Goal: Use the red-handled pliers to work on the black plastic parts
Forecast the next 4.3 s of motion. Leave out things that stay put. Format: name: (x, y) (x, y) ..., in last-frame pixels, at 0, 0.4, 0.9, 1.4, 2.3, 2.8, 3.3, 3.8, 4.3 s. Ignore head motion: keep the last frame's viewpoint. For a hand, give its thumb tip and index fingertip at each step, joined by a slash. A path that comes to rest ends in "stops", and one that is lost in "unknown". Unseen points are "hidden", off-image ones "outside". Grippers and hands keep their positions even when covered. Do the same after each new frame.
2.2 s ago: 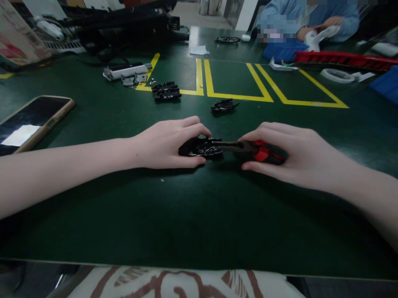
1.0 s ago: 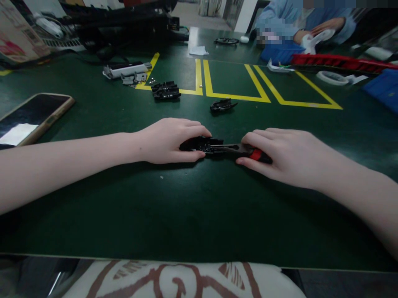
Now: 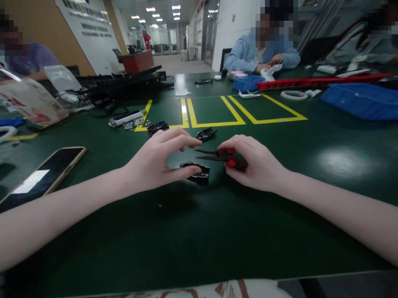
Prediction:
red-handled pliers: (225, 156) (224, 161) (222, 155) (233, 154) (230, 168) (228, 173) (229, 173) (229, 171) (228, 170)
black plastic part: (195, 172) (195, 172) (195, 172) (194, 172) (189, 176) (190, 178) (190, 175) stops
left hand: (197, 166)/(201, 147) (196, 164)/(192, 157) (190, 154)/(190, 152) (197, 181)/(200, 155) (194, 185)/(202, 171) (194, 187)/(204, 170) (195, 183)/(202, 169) (195, 179)/(199, 168) (195, 179)/(198, 166)
right hand: (227, 165)/(218, 153) (228, 162)/(214, 149) (222, 162)/(228, 143) (233, 161)/(228, 139) (230, 177)/(229, 162) (228, 181)/(226, 166) (227, 180)/(227, 168) (231, 177)/(230, 170) (237, 175)/(229, 168)

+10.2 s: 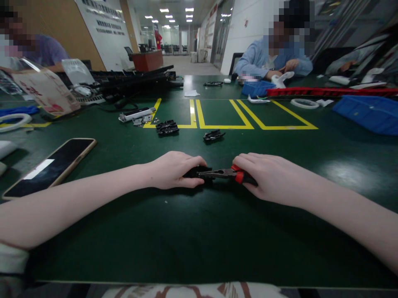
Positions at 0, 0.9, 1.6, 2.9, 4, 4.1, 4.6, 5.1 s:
red-handled pliers: (234, 174) (237, 175) (234, 178) (241, 178) (236, 178) stops
black plastic part: (198, 173) (199, 175) (197, 175) (198, 168) (209, 166) (210, 166) (211, 168) (208, 167)
left hand: (202, 181)/(204, 169) (203, 182)/(206, 170) (201, 184)/(207, 171) (192, 169)/(203, 151) (208, 186)/(202, 151) (208, 188)/(206, 149) (207, 190)/(228, 150) (208, 187)/(220, 156)
right hand: (245, 182)/(235, 172) (250, 183)/(238, 173) (244, 184)/(235, 175) (252, 183)/(244, 175) (234, 188)/(237, 172) stops

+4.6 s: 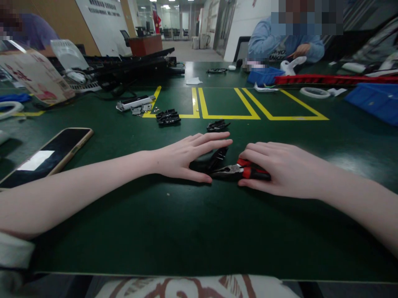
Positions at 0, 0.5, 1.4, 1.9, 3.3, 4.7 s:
red-handled pliers: (241, 170) (243, 168) (240, 158) (239, 158) (236, 158) (235, 160)
black plastic part: (216, 160) (212, 158) (207, 163) stops
left hand: (211, 183)/(235, 140) (212, 179)/(225, 147) (212, 181)/(214, 151) stops
right hand: (239, 180)/(242, 165) (241, 180)/(244, 165) (236, 169)/(239, 153) (236, 170)/(239, 155) (245, 166)/(237, 156) (233, 169)/(231, 156)

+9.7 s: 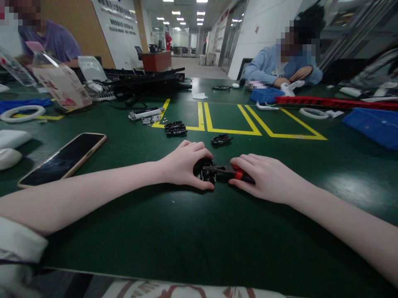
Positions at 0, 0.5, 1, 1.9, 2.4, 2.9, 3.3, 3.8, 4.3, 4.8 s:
red-handled pliers: (234, 172) (236, 173) (235, 172) (233, 172) (248, 163) (247, 168) (243, 169) (239, 165) (240, 168) (243, 163)
left hand: (213, 188)/(212, 161) (214, 188)/(213, 162) (213, 188)/(213, 161) (212, 189)/(213, 161) (212, 201)/(208, 164) (218, 196)/(215, 156) (216, 174)/(208, 166) (213, 163)/(203, 164) (215, 169)/(205, 171) (210, 183)/(218, 168)
right hand: (230, 180)/(229, 166) (231, 179)/(230, 167) (231, 179)/(231, 169) (230, 180)/(229, 163) (241, 171)/(238, 152) (240, 172)/(235, 161) (240, 172)/(232, 158) (241, 170)/(235, 154) (241, 169)/(241, 165) (245, 164)/(243, 159)

